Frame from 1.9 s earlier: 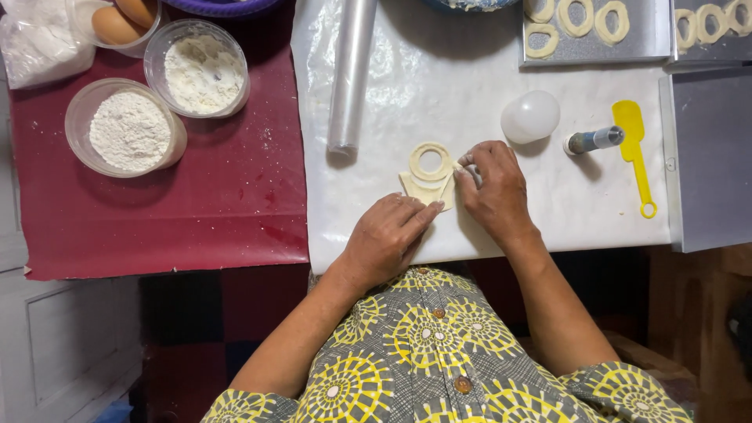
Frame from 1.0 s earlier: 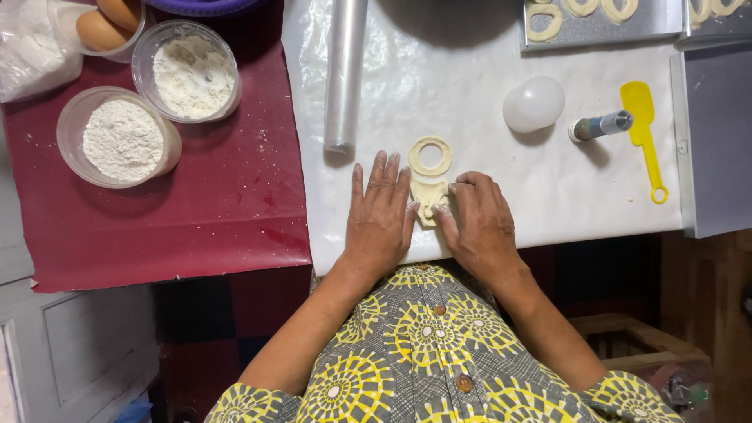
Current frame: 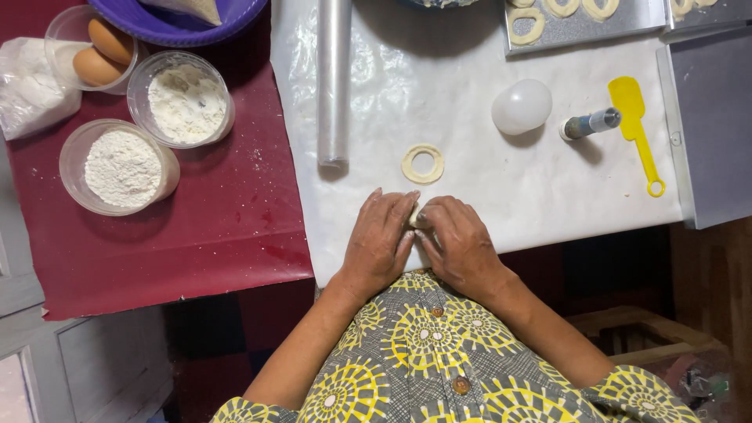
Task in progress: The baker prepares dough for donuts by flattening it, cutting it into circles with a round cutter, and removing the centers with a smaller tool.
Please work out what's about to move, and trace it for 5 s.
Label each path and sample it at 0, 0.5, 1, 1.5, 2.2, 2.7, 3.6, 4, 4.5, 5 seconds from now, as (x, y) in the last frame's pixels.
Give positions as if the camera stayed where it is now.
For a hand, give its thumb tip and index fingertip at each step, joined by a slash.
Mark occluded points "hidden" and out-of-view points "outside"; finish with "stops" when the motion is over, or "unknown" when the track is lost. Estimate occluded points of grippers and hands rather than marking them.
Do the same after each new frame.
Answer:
lump of scrap dough: (415, 216) (388, 209) (401, 211) (389, 197) (373, 179) hidden hidden hidden hidden hidden
left hand: (412, 234)/(416, 190) (399, 219)/(399, 185) (389, 188)/(402, 188) (393, 180)/(380, 181) (372, 192)/(397, 161) (392, 201)/(393, 170) (407, 152)/(404, 153) (412, 151)/(409, 140) (414, 155)/(409, 141) (416, 157)/(412, 153)
right hand: (423, 235)/(423, 218) (406, 228)/(398, 204) (397, 219)/(395, 196) (425, 206)/(418, 196) (460, 153)/(453, 145) (463, 149)/(457, 141) (428, 154)/(428, 144) (424, 152)/(425, 139) (439, 160)/(439, 144) (434, 160)/(438, 155)

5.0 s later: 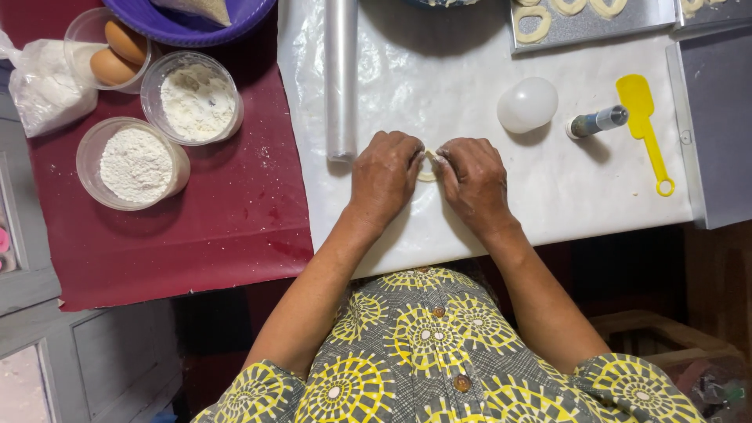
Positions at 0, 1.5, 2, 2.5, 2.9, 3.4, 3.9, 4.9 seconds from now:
cut dough ring: (429, 165) (459, 163) (562, 129) (742, 68) outside (751, 19) (737, 29) (712, 43)
left hand: (420, 157)/(417, 153) (445, 145)/(449, 135) (548, 115)/(552, 110) (709, 74)/(714, 67) outside outside (733, 5)/(727, 6) (695, 25)/(706, 7)
right hand: (439, 160)/(442, 155) (482, 156)/(483, 146) (571, 134)/(578, 119) outside outside outside outside (732, 36)/(741, 25)

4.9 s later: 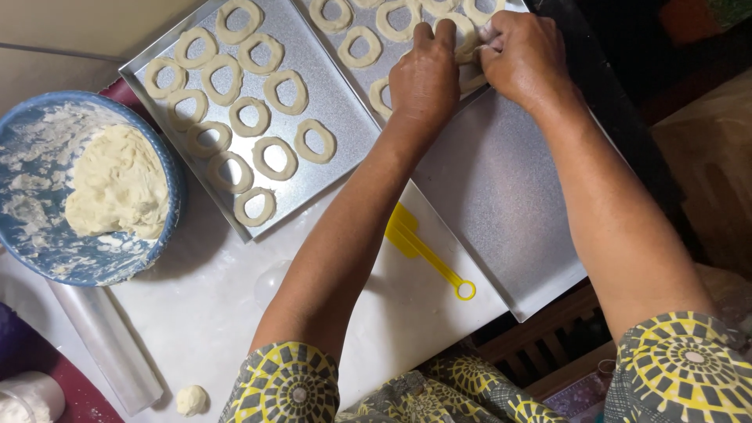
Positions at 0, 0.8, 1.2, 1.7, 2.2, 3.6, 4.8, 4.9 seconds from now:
cut dough ring: (470, 71) (473, 69) (469, 68) (467, 66) (431, 61) stops
lump of scrap dough: (192, 401) (192, 401) (192, 401) (192, 401) (192, 401) (227, 392) (180, 419) (170, 417)
small gray tube cutter: (348, 274) (348, 274) (348, 274) (348, 274) (348, 274) (374, 314) (302, 379) (302, 379)
translucent white cup cutter: (273, 286) (273, 286) (273, 286) (273, 286) (273, 286) (273, 286) (304, 290) (282, 312)
left hand: (443, 63)/(441, 43) (453, 73)/(465, 53) (450, 91)/(467, 71) (440, 94)/(454, 64) (338, 238)/(319, 253) (241, 393)/(222, 376) (181, 417)/(183, 394) (169, 417)/(166, 395)
right hand: (486, 51)/(487, 38) (498, 37)/(497, 32) (474, 57)/(489, 35) (489, 26)/(497, 25) (428, 173)/(430, 168) (399, 296)/(392, 280) (328, 248)/(323, 213) (301, 239)/(295, 213)

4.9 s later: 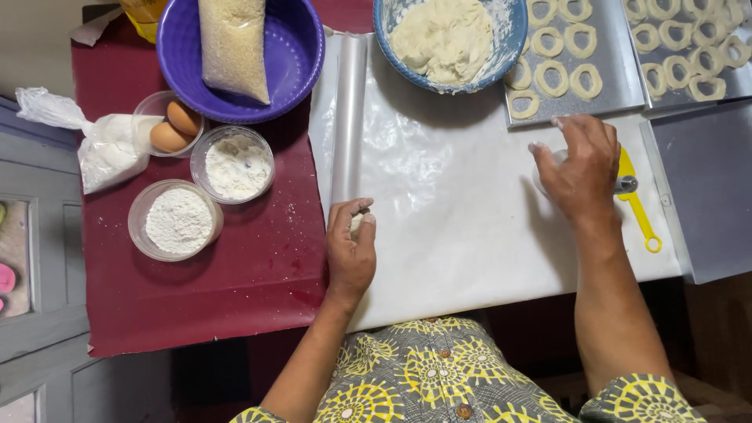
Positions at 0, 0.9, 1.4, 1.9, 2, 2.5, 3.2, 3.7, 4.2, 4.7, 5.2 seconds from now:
lump of scrap dough: (357, 222) (421, 126) (433, 101) (445, 76) (448, 71) (442, 188) (437, 239) (441, 245) (444, 250) hidden hidden
translucent white cup cutter: (550, 172) (561, 182) (571, 192) stops
small pinch of fresh dough: hidden (443, 36) (464, 16) outside outside hidden hidden hidden hidden hidden hidden
left hand: (367, 218)/(370, 202) (440, 121)/(430, 77) (469, 73)/(447, 77) (472, 74)/(451, 71) (481, 71)/(458, 57) (429, 157)/(450, 171) (391, 190)/(423, 151) (417, 221)/(447, 194) (421, 220)/(448, 194) (437, 232)/(462, 207) (417, 210)/(448, 182)
right hand: (536, 151)/(555, 127) (444, 40)/(450, 30) (465, 17)/(463, 10) outside outside (442, 223)/(438, 193) (432, 258)/(443, 194) (440, 243)/(442, 181) (444, 241)/(439, 192) (444, 239)/(441, 176) (416, 285)/(412, 211)

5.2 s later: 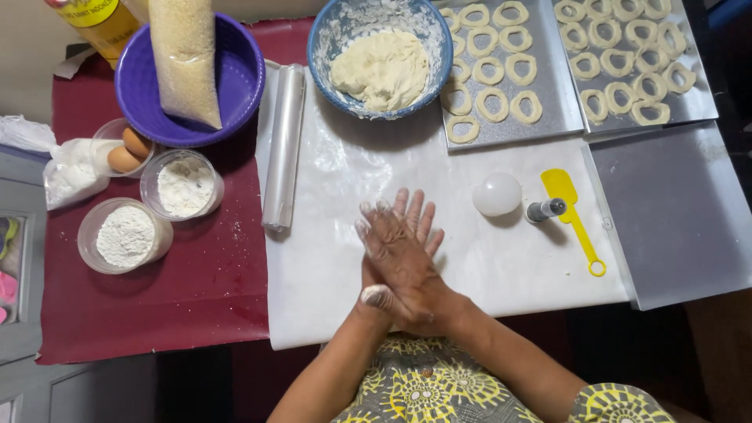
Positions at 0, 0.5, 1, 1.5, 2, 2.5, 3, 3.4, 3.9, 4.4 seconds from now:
lump of scrap dough: hidden hidden hidden hidden (405, 213) (410, 227) (416, 241) (412, 229) (411, 227) (410, 238)
left hand: (378, 218)/(409, 192) (353, 212)/(382, 180) (354, 207)/(382, 181) (380, 218)/(413, 197) (395, 224)/(432, 211) (388, 214)/(409, 192) (373, 212)/(394, 196) (409, 223)/(416, 218) (409, 225)/(413, 224) (402, 226)/(411, 230)
right hand: (370, 286)/(367, 216) (372, 292)/(362, 227) (388, 269)/(377, 212) (402, 232)/(397, 184) (396, 221)/(399, 178) (394, 225)/(399, 185) (414, 253)/(413, 234) (418, 251)/(413, 208) (416, 244)/(419, 219) (421, 248)/(428, 222)

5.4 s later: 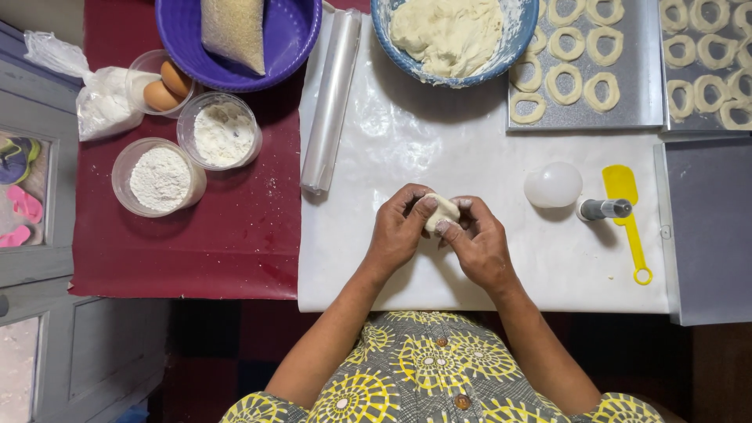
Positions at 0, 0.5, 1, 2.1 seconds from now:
right hand: (440, 223)/(443, 207) (450, 216)/(450, 203) (448, 215)/(451, 203) (452, 204)/(446, 202)

